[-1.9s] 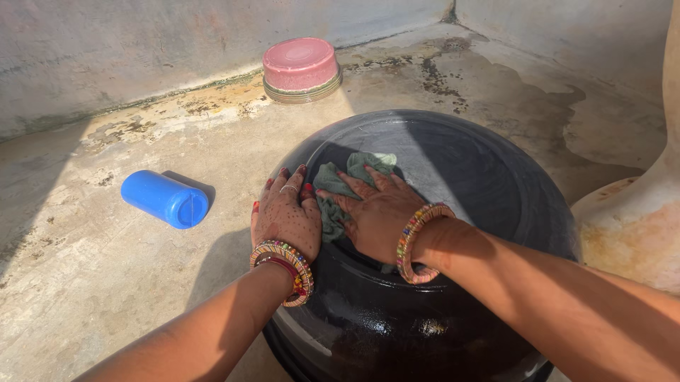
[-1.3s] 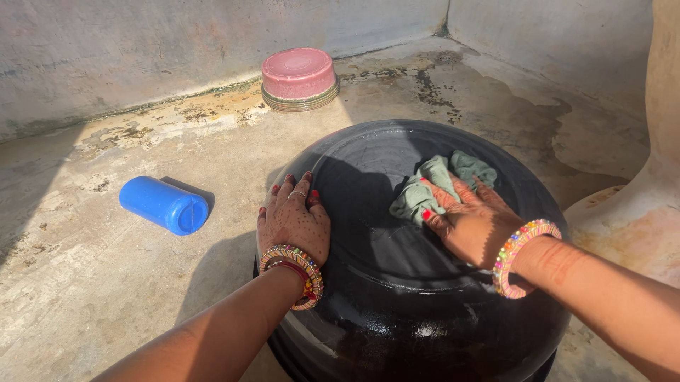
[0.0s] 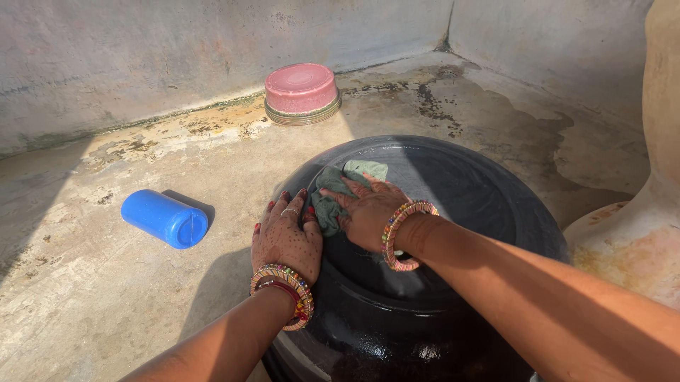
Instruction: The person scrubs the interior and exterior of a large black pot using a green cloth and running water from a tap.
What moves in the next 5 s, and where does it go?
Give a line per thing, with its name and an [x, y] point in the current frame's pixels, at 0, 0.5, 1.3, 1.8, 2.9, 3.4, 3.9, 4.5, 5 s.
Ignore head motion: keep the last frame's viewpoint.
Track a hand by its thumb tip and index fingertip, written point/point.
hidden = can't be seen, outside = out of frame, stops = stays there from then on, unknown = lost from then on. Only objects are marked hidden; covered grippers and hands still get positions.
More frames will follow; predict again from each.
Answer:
green cloth: [340, 189] [437, 209] [489, 219] [433, 257] [269, 199] [279, 205] [294, 178] [336, 263] [455, 271]
left hand: [309, 213]/[301, 188] [316, 216]/[301, 189] [347, 238]/[341, 204] [371, 263]/[361, 221] [328, 222]/[251, 215] [331, 220]/[252, 216] [326, 220]/[262, 209] [337, 323]/[311, 243] [395, 361]/[380, 271]
right hand: [340, 221]/[324, 188] [433, 249]/[425, 227] [496, 254]/[477, 218] [420, 307]/[416, 252] [277, 211]/[276, 193] [295, 221]/[291, 202] [299, 187]/[300, 177] [353, 309]/[340, 275] [435, 303]/[449, 256]

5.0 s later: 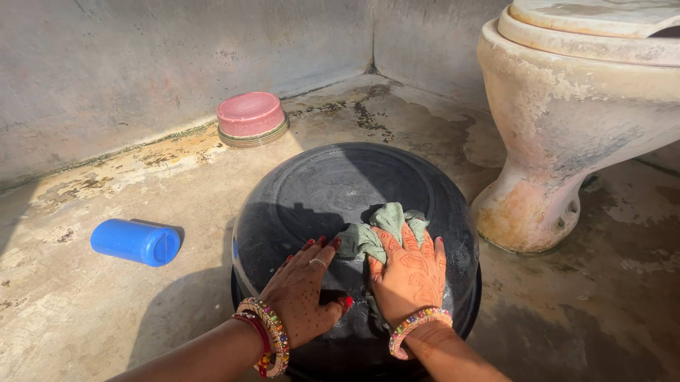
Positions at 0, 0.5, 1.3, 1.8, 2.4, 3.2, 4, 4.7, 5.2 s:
green cloth: [382, 233] [365, 228] [255, 212] [348, 228] [477, 351] outside outside outside outside
large black pot: [356, 260] [356, 260] [355, 240] [376, 244] [504, 373] outside stops
left hand: [342, 305]/[327, 243] [328, 238]/[327, 237] [259, 180]/[244, 191] [370, 224]/[357, 190] [513, 340]/[504, 277] outside outside outside outside
right hand: [370, 260]/[378, 223] [369, 258]/[364, 226] [278, 228]/[296, 195] [380, 208]/[400, 176] [642, 354]/[638, 307] outside unknown

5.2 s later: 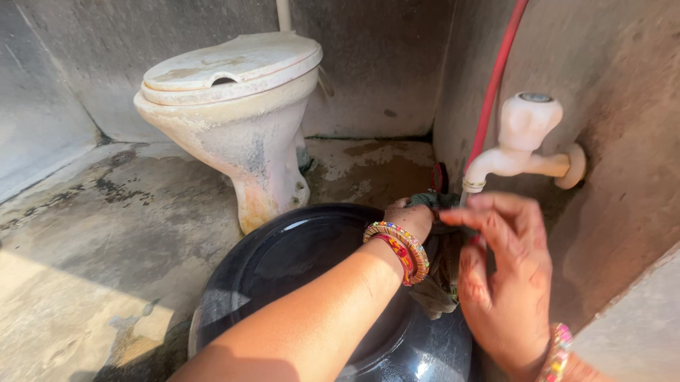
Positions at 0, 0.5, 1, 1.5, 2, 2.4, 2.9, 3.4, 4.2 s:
green cloth: [438, 255] [432, 275] [413, 242] [432, 248] [432, 246] [417, 282] [425, 284] [431, 284] [423, 283]
left hand: [433, 209]/[431, 206] [422, 292]/[413, 256] [407, 292]/[396, 249] [413, 264]/[395, 250] [416, 259]/[398, 243] [412, 266]/[409, 255] [409, 268]/[402, 242] [418, 312]/[410, 270] [404, 297]/[404, 258]
right hand: [475, 245]/[454, 212] [422, 241]/[441, 231] [418, 240]/[435, 229] [428, 256]/[447, 269] [428, 269]/[446, 268] [414, 279]/[423, 274] [413, 292]/[437, 268] [444, 268]/[460, 275] [428, 291]/[446, 274]

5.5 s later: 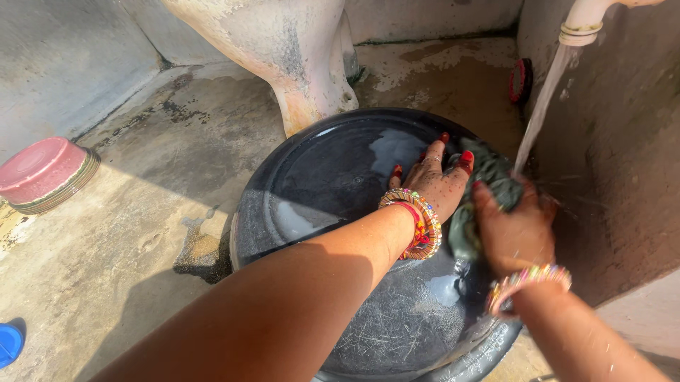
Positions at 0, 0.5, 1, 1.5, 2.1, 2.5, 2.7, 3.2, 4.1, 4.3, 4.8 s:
green cloth: [480, 191] [489, 213] [482, 166] [479, 165] [477, 197] [472, 189] [464, 187] [460, 194] [434, 173] [455, 151] [431, 167]
left hand: [469, 156]/[441, 139] [475, 158]/[453, 143] [461, 147]/[446, 144] [464, 275]/[421, 215] [423, 341]/[407, 232] outside/[535, 359] outside/[544, 351] outside [414, 237]/[404, 190] [435, 240]/[407, 188] [431, 239]/[407, 196]
right hand: [474, 192]/[510, 176] [445, 238]/[483, 204] [461, 185]/[487, 159] [484, 149]/[501, 144] [484, 196]/[518, 206] [474, 192]/[489, 181] [468, 182]/[492, 181] [462, 186]/[487, 174] [428, 211]/[438, 184] [464, 159]/[492, 137] [429, 194]/[430, 167]

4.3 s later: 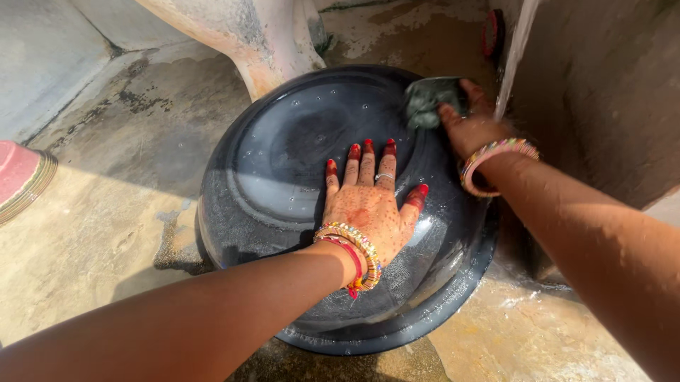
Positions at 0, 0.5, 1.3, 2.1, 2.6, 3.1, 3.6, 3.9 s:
green cloth: [433, 104] [409, 120] [418, 118] [420, 106] [433, 104] [438, 100] [419, 112] [474, 125]
large black pot: [348, 207] [348, 207] [348, 207] [348, 207] [368, 217] [350, 191] [357, 194] [357, 194]
left hand: [419, 193]/[386, 143] [415, 193]/[387, 152] [422, 191]/[399, 150] [431, 259]/[415, 190] [294, 208]/[222, 204] [264, 157]/[233, 138] [386, 156]/[363, 122] [393, 158]/[364, 127]
right hand: [444, 110]/[470, 85] [410, 149]/[409, 121] [419, 140]/[427, 122] [419, 120]/[440, 89] [406, 113]/[449, 89] [423, 110]/[464, 83] [421, 136]/[433, 110] [470, 107]/[509, 121]

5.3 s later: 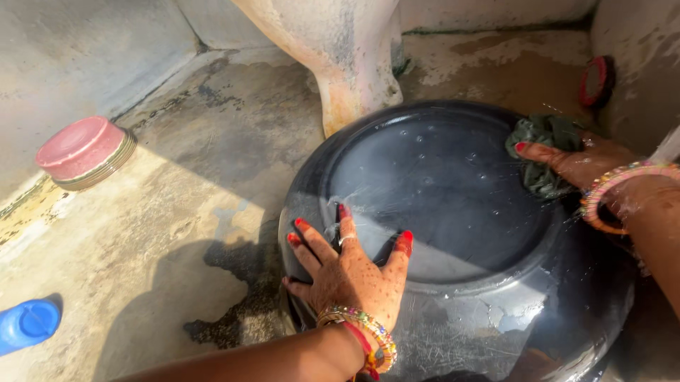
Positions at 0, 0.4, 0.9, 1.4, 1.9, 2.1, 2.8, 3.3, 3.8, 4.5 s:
green cloth: [544, 154] [559, 161] [550, 137] [565, 170] [539, 156] [578, 167] [496, 135] [511, 143] [579, 203] [590, 182]
large black pot: [455, 249] [448, 240] [465, 238] [449, 254] [447, 258] [452, 254] [441, 251] stops
left hand: [405, 240]/[334, 211] [378, 231]/[361, 193] [379, 231]/[293, 212] [356, 230]/[290, 196] [354, 232]/[287, 194] [358, 230]/[315, 173] [450, 226]/[442, 175] [454, 220]/[447, 170] stops
right hand: [520, 149]/[566, 135] [532, 189]/[574, 148] [519, 134]/[551, 133] [540, 178]/[593, 159] [525, 152]/[550, 131] [552, 165]/[630, 160] [503, 157]/[506, 119] [520, 156]/[527, 118] [550, 246]/[591, 199] [609, 180]/[628, 178]

